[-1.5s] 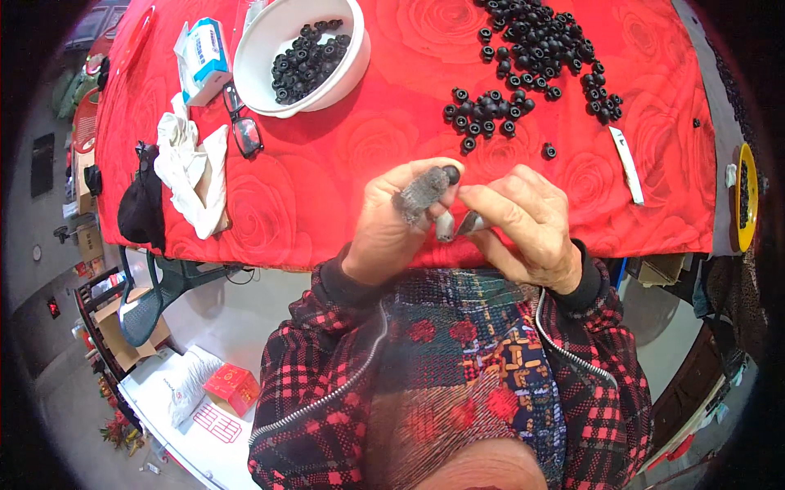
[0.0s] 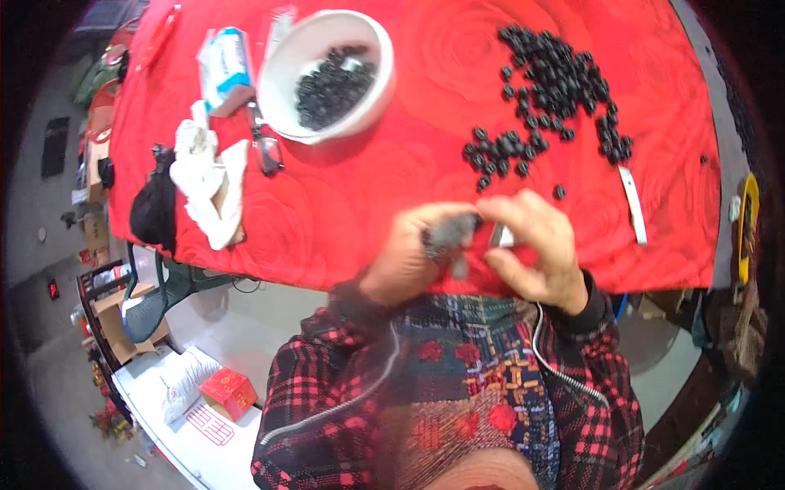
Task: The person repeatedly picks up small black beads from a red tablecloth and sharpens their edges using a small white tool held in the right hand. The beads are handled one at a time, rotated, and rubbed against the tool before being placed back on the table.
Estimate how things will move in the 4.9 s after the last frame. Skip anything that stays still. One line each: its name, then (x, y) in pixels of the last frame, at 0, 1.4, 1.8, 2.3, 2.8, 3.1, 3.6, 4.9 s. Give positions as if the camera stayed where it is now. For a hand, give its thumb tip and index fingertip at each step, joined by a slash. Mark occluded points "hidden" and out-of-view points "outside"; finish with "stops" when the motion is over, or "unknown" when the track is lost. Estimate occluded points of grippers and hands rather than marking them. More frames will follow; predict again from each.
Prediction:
small white-handled blade tool: (502, 235) (510, 209) (506, 220) (533, 263) (532, 305) (525, 231) (517, 225) (514, 221)
small black bead: (469, 151) hidden (484, 209) (496, 243) (502, 247) (501, 240) (500, 237) (499, 230)
left hand: (458, 219)/(475, 212) (472, 149)/(473, 134) (464, 192)/(483, 196) (476, 242)/(494, 233) (475, 253)/(500, 227) (475, 245)/(501, 223) (470, 241)/(498, 221) (467, 221)/(497, 217)
right hand: (490, 251)/(486, 210) (506, 213)/(505, 191) (491, 225)/(494, 196) (489, 256)/(497, 231) (495, 277)/(513, 256) (525, 244)/(523, 214) (519, 235)/(518, 210) (518, 230)/(514, 206)

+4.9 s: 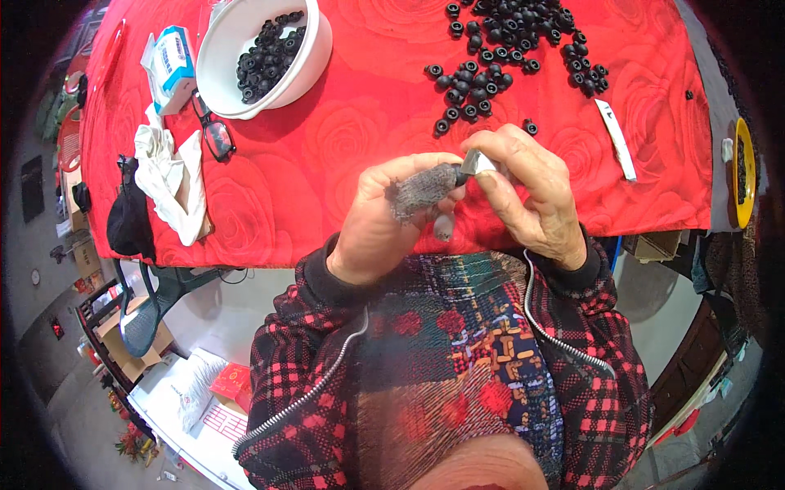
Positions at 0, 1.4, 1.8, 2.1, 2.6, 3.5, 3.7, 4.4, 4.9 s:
small white-handled blade tool: (477, 163) (474, 162) (472, 186) (472, 148) (465, 149) (488, 158) (458, 177) (488, 160) (482, 216)
small black bead: (459, 174) (457, 172) (425, 146) (439, 158) (444, 160) (433, 152) (442, 157) (453, 154) (452, 189)
left hand: (421, 169)/(457, 161) (429, 173)/(456, 161) (400, 145)/(434, 148) (404, 168)/(440, 152) (402, 166)/(441, 152) (408, 156)/(436, 151) (413, 154)/(443, 160) (448, 183)/(444, 145) (432, 184)/(453, 187)
right hand: (484, 174)/(474, 145) (478, 175)/(471, 150) (479, 189)/(463, 165) (474, 159)/(468, 132) (470, 160)/(463, 134) (467, 180)/(462, 140) (448, 185)/(447, 139) (446, 171)/(450, 145) (453, 202)/(450, 174)

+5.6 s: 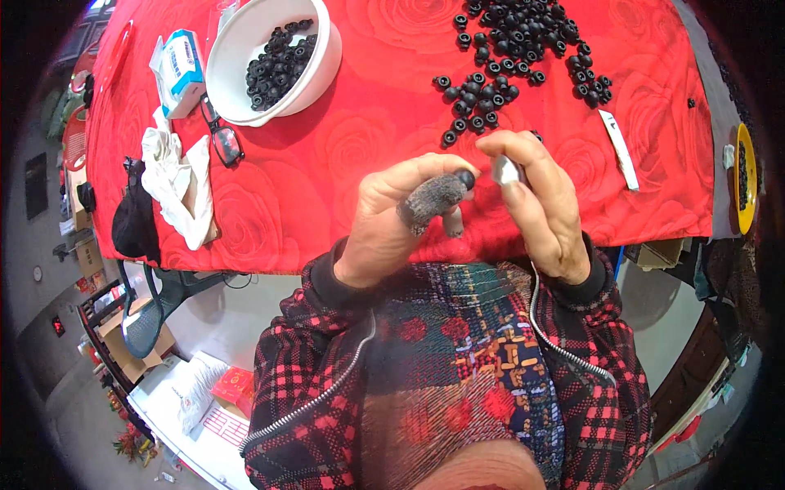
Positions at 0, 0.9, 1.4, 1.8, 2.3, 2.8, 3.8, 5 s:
small white-handled blade tool: (505, 170) (481, 166) (479, 163) (479, 166) (484, 199) (474, 211) (524, 174) (511, 231)
small black bead: (465, 179) (465, 178) (464, 174) (463, 176) (442, 158) (454, 178) hidden hidden
small black bead: (449, 138) (449, 138) (449, 138) (449, 138) (449, 138) (449, 138) (448, 139) (469, 194)
left hand: (446, 190)/(468, 168) (441, 184)/(466, 165) (441, 177)/(465, 165) (438, 176)/(464, 167) (421, 156)/(448, 160) (442, 180)/(461, 183) (451, 147)/(446, 129) (451, 202)/(472, 183)
right hand: (497, 188)/(491, 149) (488, 177)/(477, 147) (487, 175)/(477, 145) (486, 178)/(477, 148) (478, 214)/(467, 172) (472, 205)/(460, 162) (502, 160)/(510, 148) (472, 214)/(476, 182)

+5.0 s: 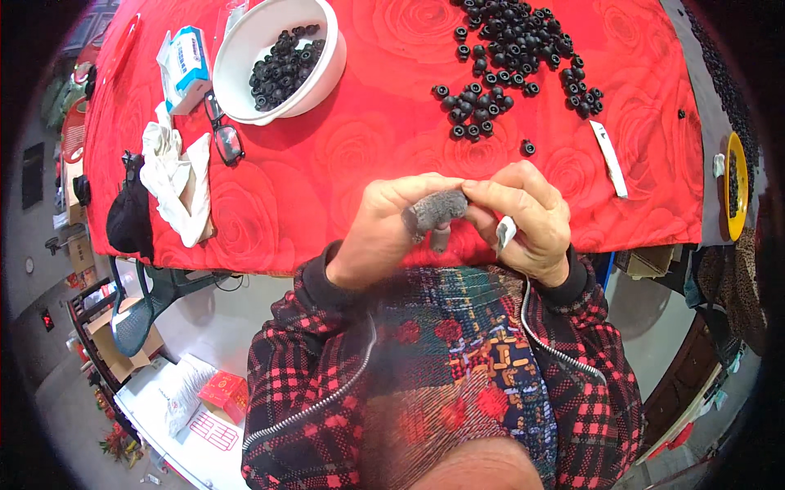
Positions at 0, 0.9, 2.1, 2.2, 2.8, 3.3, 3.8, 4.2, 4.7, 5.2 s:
small white-handled blade tool: (504, 232) (477, 171) (470, 164) (470, 163) (463, 156) (463, 161) (463, 162) (477, 163) (461, 160) (462, 159)
small black bead: (465, 196) (455, 181) (454, 173) (453, 171) (447, 166) (447, 172) (448, 172) (435, 163) (447, 169) (448, 168)
left hand: (448, 203)/(468, 186) (440, 203)/(465, 168) (439, 178)/(451, 161) (438, 176)/(450, 160) (432, 175)/(443, 155) (431, 175)/(444, 158) (424, 169)/(446, 164) (421, 170)/(437, 156) (428, 177)/(447, 160) (427, 172)/(446, 160)
right hand: (467, 216)/(472, 184) (479, 183)/(479, 159) (477, 176)/(470, 153) (476, 174)/(468, 152) (470, 169)/(463, 146) (470, 172)/(462, 150) (467, 181)/(464, 156) (478, 176)/(474, 154) (468, 171)/(462, 148) (469, 171)/(462, 147)

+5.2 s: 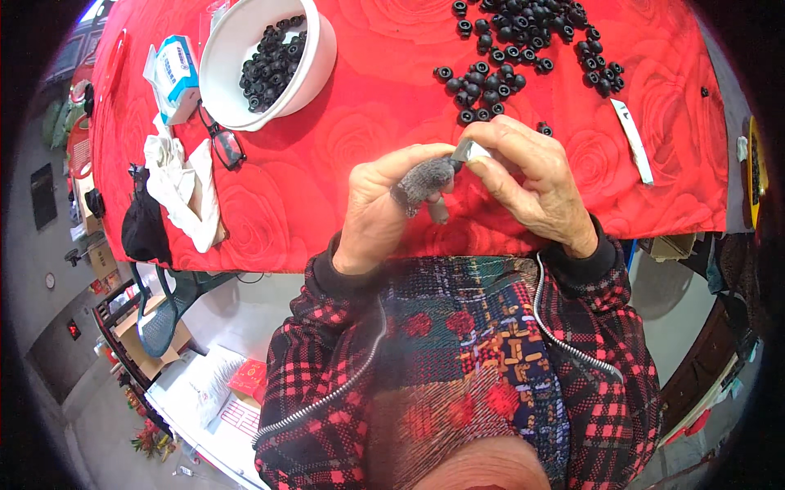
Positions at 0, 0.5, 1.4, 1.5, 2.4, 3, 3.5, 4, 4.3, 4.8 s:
small white-handled blade tool: (470, 151) (489, 171) (490, 174) (486, 173) (504, 162) (486, 204) (476, 207) (485, 212) (494, 160) (470, 161)
small black bead: (466, 116) (466, 116) (466, 116) (466, 116) (474, 159) (455, 195) (461, 181) (470, 178) (453, 169) (450, 172)
left hand: (432, 168)/(453, 152) (423, 161)/(450, 154) (249, 108)/(237, 86) (238, 105)/(223, 84) (453, 152)/(473, 154) (436, 187)/(449, 186) (443, 181)/(466, 173) (452, 179)/(471, 160) (443, 192)/(452, 154) (442, 197)/(454, 159)
right hand: (478, 164)/(468, 137) (470, 203)/(462, 168) (483, 175)/(482, 150) (485, 173)/(483, 148) (491, 171)/(486, 137) (468, 209)/(452, 175) (457, 197)/(452, 163) (466, 203)/(463, 156) (502, 172)/(488, 141) (480, 174)/(470, 145)

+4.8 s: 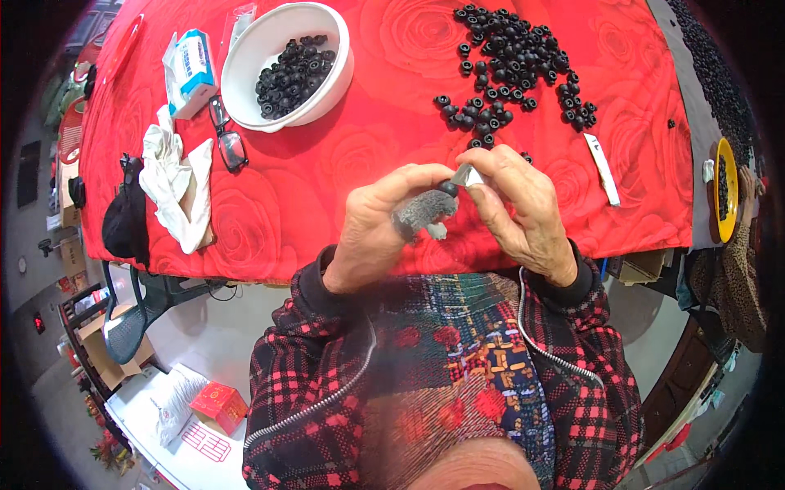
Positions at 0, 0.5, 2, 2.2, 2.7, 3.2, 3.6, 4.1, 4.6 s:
small white-handled blade tool: (467, 176) (465, 176) (477, 202) (496, 225) (508, 197) (505, 228) (509, 247) (491, 192) (484, 188)
small black bead: (448, 187) (448, 188) (461, 192) (464, 192) (459, 185) (463, 217) (468, 202) stops
left hand: (441, 206)/(454, 174) (436, 200)/(455, 174) (439, 190)/(465, 197) (433, 187)/(460, 191) (451, 206)/(455, 169) (447, 217)/(463, 213) (450, 197)/(477, 204) (441, 201)/(469, 188) (444, 203)/(464, 182)
right hand: (474, 188)/(469, 162) (474, 188)/(466, 161) (462, 211)/(463, 178) (461, 208)/(474, 181) (472, 200)/(476, 178) (460, 230)/(466, 206) (471, 223)/(477, 195) (496, 203)/(494, 174) (488, 201)/(489, 174)

